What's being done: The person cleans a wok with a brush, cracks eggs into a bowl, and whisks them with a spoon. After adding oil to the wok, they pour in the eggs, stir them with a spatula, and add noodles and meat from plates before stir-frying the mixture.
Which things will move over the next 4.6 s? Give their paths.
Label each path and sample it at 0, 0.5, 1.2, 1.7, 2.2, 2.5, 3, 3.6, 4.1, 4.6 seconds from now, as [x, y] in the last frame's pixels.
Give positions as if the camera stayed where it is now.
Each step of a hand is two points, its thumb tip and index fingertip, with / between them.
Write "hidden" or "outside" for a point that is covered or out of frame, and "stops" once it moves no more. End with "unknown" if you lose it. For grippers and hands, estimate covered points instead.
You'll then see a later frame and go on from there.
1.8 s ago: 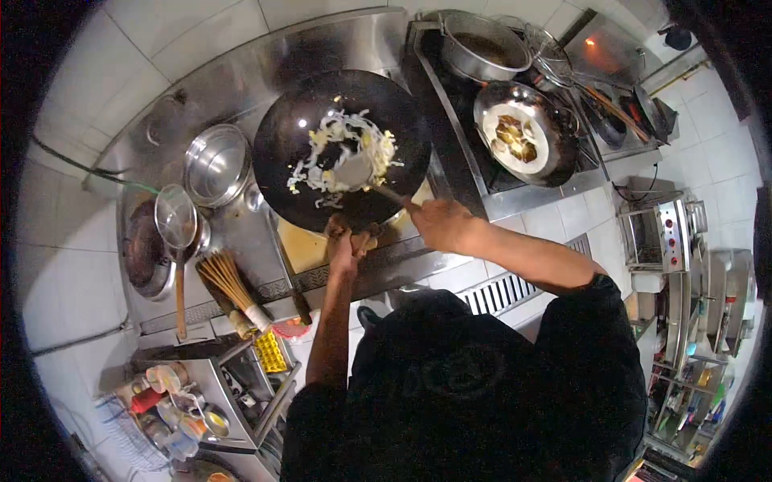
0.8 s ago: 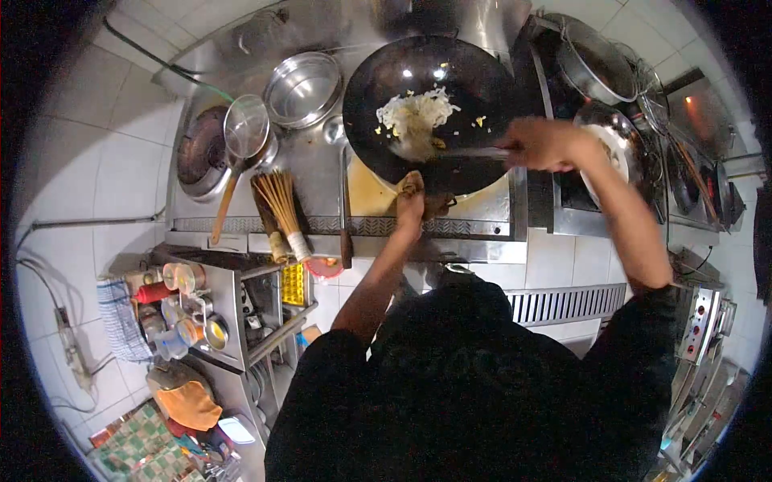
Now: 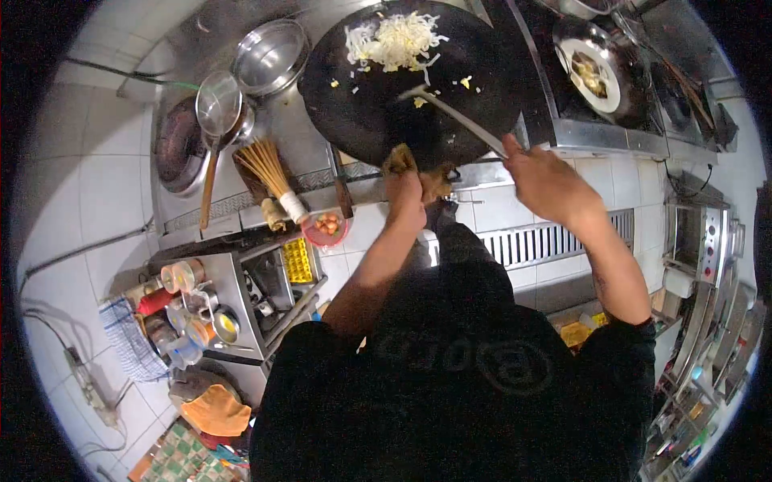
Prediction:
large black wok: [410, 82] [408, 91] [403, 93] [397, 97] [393, 82] [394, 87] [398, 83] [406, 95] [410, 76] [411, 63]
long metal spatula: [458, 118] [446, 107] [469, 142] [443, 109] [439, 127] [424, 108] [434, 101] [455, 122] [458, 113] [452, 88]
brown cloth: [413, 169] [409, 183] [402, 182] [403, 189] [399, 169] [403, 175] [405, 161] [399, 174] [409, 155] [413, 125]
flat noodles with scrambled egg: [393, 42] [396, 55] [394, 66] [384, 50] [379, 72] [379, 63] [388, 64] [394, 108] [424, 70] [412, 62]
left hand: [411, 148]/[409, 146] [405, 159]/[407, 159] [396, 166]/[404, 166] [399, 167]/[400, 165] [400, 162]/[405, 162] [397, 164]/[399, 161] [395, 136]/[406, 135] [402, 146]/[411, 149] [410, 134]/[420, 134] [400, 109]/[409, 112]
right hand: [509, 151]/[507, 141] [501, 161]/[502, 152] [520, 189]/[526, 174] [494, 161]/[495, 149] [497, 178]/[499, 167] [478, 168]/[483, 152] [494, 134]/[500, 126] [520, 146]/[521, 139] [528, 137]/[526, 127] [505, 115]/[506, 108]

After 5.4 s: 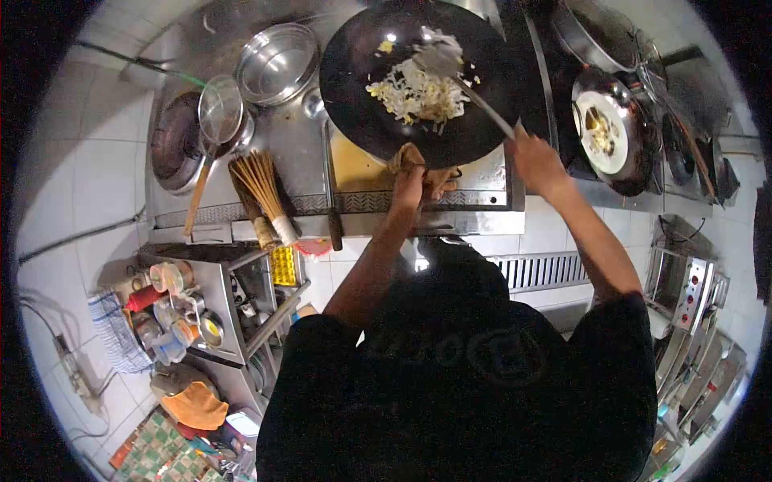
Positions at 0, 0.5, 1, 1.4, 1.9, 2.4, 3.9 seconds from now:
long metal spatula: [473, 95] [435, 120] [456, 132] [457, 127] [472, 149] stops
brown cloth: [417, 167] [393, 174] [378, 242] [444, 254] [455, 251] hidden [386, 306]
large wire skimmer with wooden handle: [662, 99] [662, 99] [662, 99] [662, 99] [662, 99] [666, 94] [640, 170]
flat noodles with scrambled egg: [419, 89] [404, 89] stops
left hand: [417, 157]/[420, 160] [391, 170]/[403, 170] [389, 244]/[388, 248] [452, 242]/[458, 243] [459, 236]/[462, 233] [440, 301]/[431, 301] [390, 293]/[394, 289]
right hand: [506, 140]/[515, 121] [479, 152]/[489, 144] [494, 173]/[506, 167] [497, 185]/[508, 182] [648, 186]/[646, 182] [694, 144]/[700, 140] [634, 254]/[641, 245]

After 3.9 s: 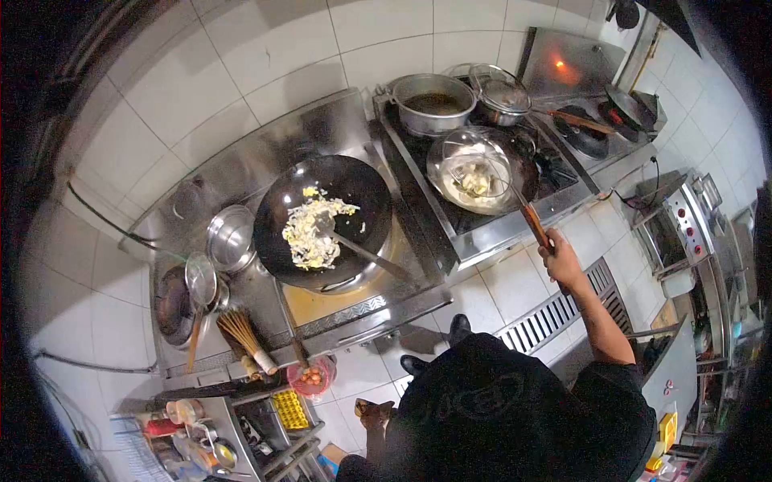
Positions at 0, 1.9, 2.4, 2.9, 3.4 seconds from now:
brown cloth: [372, 410] [459, 425] [445, 440] outside outside
large wire skimmer with wooden handle: [495, 181] [530, 112] [498, 108] hidden hidden
left hand: [371, 397]/[377, 394] [452, 417]/[444, 417] [449, 431]/[443, 444] outside outside
right hand: [543, 246]/[546, 234] [568, 114]/[563, 111] [459, 162]/[448, 153] [301, 420]/[294, 417] [186, 432]/[184, 430]

